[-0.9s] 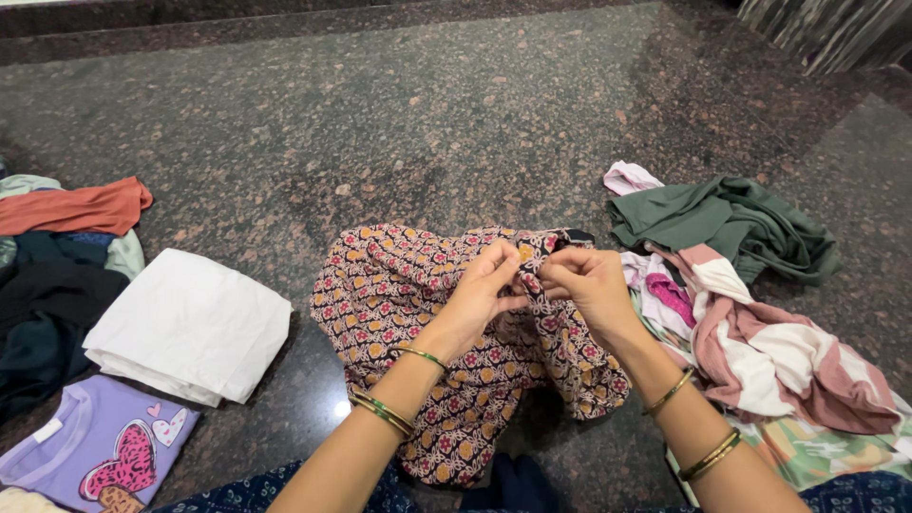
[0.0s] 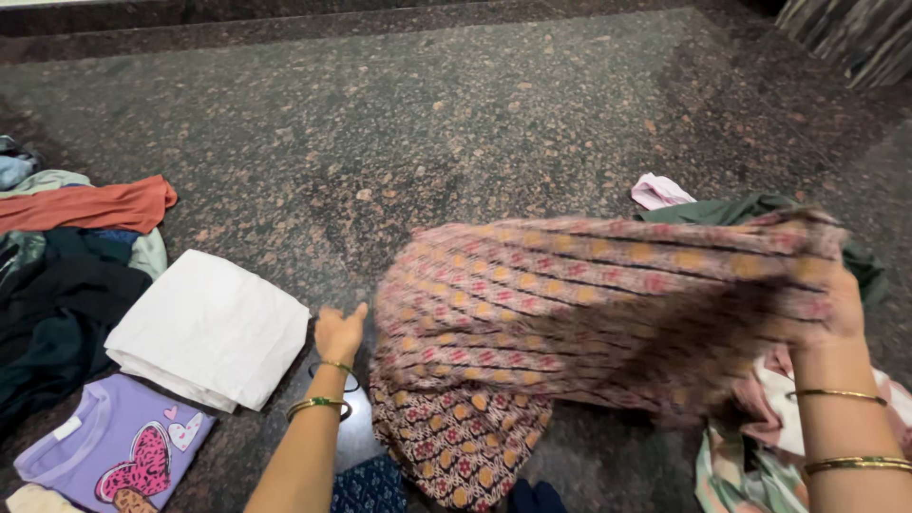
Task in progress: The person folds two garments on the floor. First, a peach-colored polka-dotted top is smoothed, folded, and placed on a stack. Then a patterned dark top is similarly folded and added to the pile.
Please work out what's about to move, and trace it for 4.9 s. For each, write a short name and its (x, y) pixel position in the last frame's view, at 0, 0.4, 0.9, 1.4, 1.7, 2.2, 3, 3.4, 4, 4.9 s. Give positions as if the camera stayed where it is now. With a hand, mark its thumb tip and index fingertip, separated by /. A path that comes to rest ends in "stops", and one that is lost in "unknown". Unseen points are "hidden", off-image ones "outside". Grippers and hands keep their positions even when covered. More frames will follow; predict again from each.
dark floral patterned top: (549, 335) (529, 330) (548, 103) (504, 282) (506, 279) (570, 206) (616, 153) (621, 30) (567, 33) (478, 65)
left hand: (365, 306)/(344, 319) (439, 307)/(426, 307) (258, 201)/(273, 202) (381, 313)/(381, 314) (411, 319)/(407, 322) (296, 189)/(328, 208) (166, 68)/(274, 75) outside outside outside
right hand: (708, 267)/(699, 269) (765, 219)/(747, 219) (839, 98)/(836, 103) (714, 268)/(711, 271) (719, 265)/(717, 270) (827, 41)/(816, 46) outside outside outside outside

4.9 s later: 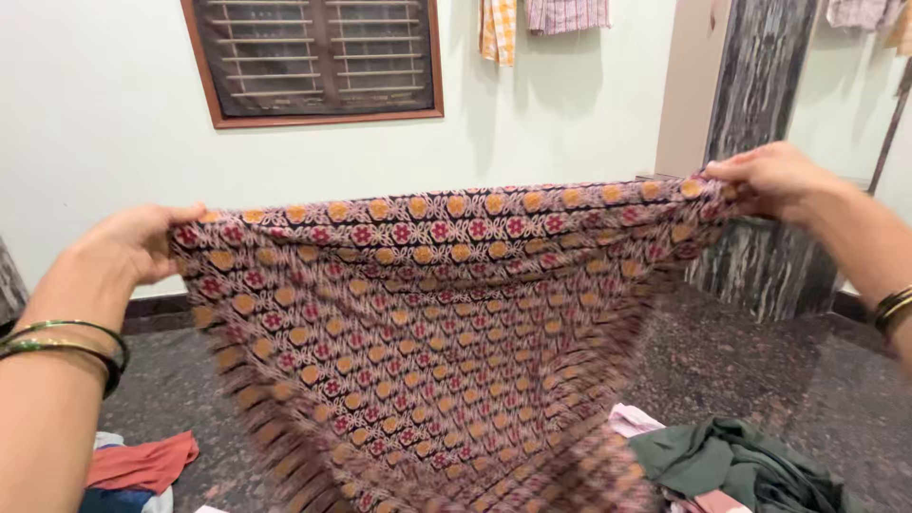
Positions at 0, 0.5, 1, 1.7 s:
dark floral patterned top: (449, 349) (453, 341) (498, 325) (482, 344)
left hand: (198, 203)/(206, 215) (195, 207)/(205, 220) (203, 194)/(219, 201) (226, 198)/(231, 202)
right hand: (708, 165)/(699, 176) (706, 169)/(700, 180) (741, 125)/(733, 136) (734, 163)/(724, 169)

